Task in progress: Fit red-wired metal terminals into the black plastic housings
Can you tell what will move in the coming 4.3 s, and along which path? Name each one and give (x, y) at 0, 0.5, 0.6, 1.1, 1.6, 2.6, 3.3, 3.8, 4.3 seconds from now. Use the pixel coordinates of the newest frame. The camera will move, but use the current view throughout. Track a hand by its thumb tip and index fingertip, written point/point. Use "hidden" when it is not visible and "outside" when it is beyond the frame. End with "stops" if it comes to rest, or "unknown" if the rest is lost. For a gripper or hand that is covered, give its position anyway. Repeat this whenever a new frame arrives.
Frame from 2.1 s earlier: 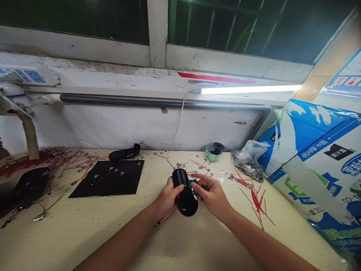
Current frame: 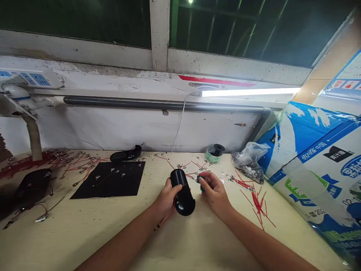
right hand: (199, 177)/(200, 177) (201, 178)/(201, 179) (200, 178)/(199, 177) (200, 179)/(194, 179) (199, 179)/(196, 179) (200, 178)/(196, 176) (199, 179)/(193, 174) (199, 179)/(194, 175) (200, 181)/(199, 169)

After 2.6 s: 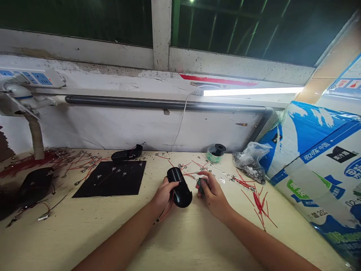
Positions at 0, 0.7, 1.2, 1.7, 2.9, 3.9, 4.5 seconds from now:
black plastic housing with red wire: (180, 187) (180, 187) (180, 187) (180, 187) (180, 189) (178, 186) (174, 182)
small green-handled tool: (200, 186) (200, 185) (200, 185) (202, 186) (202, 188) (201, 195) (199, 201)
left hand: (180, 182)/(177, 176) (180, 182)/(177, 176) (180, 182)/(177, 176) (180, 182)/(177, 176) (181, 182)/(179, 177) (179, 179)/(173, 175) (174, 175)/(167, 177)
right hand: (201, 178)/(197, 175) (200, 179)/(194, 174) (200, 179)/(195, 175) (201, 181)/(200, 169) (201, 184)/(193, 184) (199, 196)/(187, 186) (190, 202)/(182, 193)

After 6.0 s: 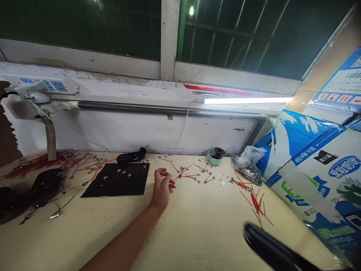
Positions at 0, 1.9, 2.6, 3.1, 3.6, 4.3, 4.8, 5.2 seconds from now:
black plastic housing with red wire: (46, 184) (46, 184) (46, 184) (70, 186) (95, 187) (193, 180) (191, 187) (186, 200)
small green-handled tool: hidden (210, 188) (211, 193) (212, 191) (211, 192) (208, 191) (206, 191) (201, 189)
left hand: (171, 173)/(166, 171) (171, 181)/(170, 176) unknown

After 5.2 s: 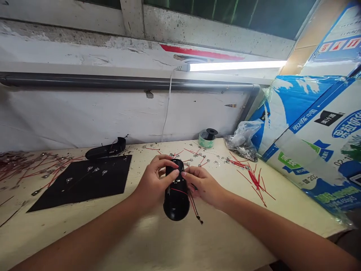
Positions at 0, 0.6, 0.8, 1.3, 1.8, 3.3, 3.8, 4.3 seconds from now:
black plastic housing with red wire: (176, 191) (163, 192) (164, 192) (165, 196) (165, 199) (165, 202) stops
small green-handled tool: (195, 174) (187, 172) (189, 171) (194, 174) (185, 171) (179, 170) stops
left hand: (178, 170)/(176, 168) (176, 175)/(173, 171) (175, 173)/(171, 173) (176, 175)/(173, 179) (177, 179)/(175, 180) (178, 181)/(179, 182) stops
right hand: (180, 172)/(185, 180) (180, 165)/(179, 168) (181, 162)/(178, 158) (185, 165)/(184, 167) (180, 169)/(179, 165) (174, 172)/(179, 182) stops

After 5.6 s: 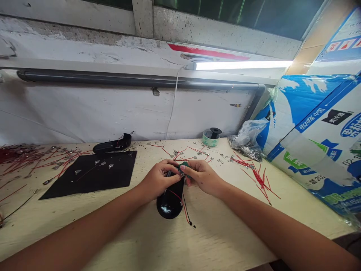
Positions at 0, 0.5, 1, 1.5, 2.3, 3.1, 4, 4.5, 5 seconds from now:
black plastic housing with red wire: (170, 195) (170, 195) (170, 195) (169, 192) (173, 192) (184, 176) (182, 189) (182, 189) (184, 179)
small green-handled tool: (184, 165) (185, 166) (185, 166) (197, 158) (190, 161) hidden (194, 159) (194, 159) (199, 154)
left hand: (182, 176)/(182, 177) (182, 176)/(182, 177) (182, 176)/(182, 177) (180, 172)/(177, 174) (179, 168)/(176, 171) (181, 174)/(179, 157) (172, 166)/(183, 160) (175, 171)/(186, 172) (176, 169)/(181, 169)
right hand: (180, 166)/(184, 177) (179, 166)/(184, 176) (179, 167)/(184, 176) (191, 156)/(188, 154) (179, 162)/(181, 176) (189, 153)/(191, 167) (184, 160)/(195, 173) (184, 160)/(192, 174) (190, 155)/(199, 168)

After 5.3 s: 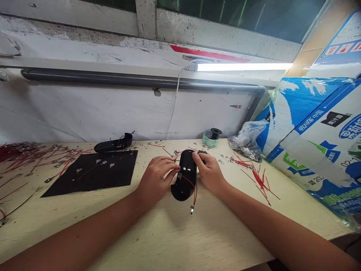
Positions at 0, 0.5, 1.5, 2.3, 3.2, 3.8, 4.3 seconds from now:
black plastic housing with red wire: (184, 176) (184, 177) (182, 184) (185, 185) (186, 184) (185, 179) (179, 168)
left hand: (177, 169)/(181, 169) (179, 170)/(183, 174) (179, 173)/(180, 176) (179, 178)/(178, 182) (180, 176)/(184, 179) (184, 167)/(185, 165) (177, 162)/(178, 159)
right hand: (193, 152)/(199, 167) (192, 153)/(200, 168) (188, 157)/(198, 171) (188, 157)/(197, 171) (188, 158)/(198, 171) (188, 153)/(193, 167) (194, 152)/(192, 154)

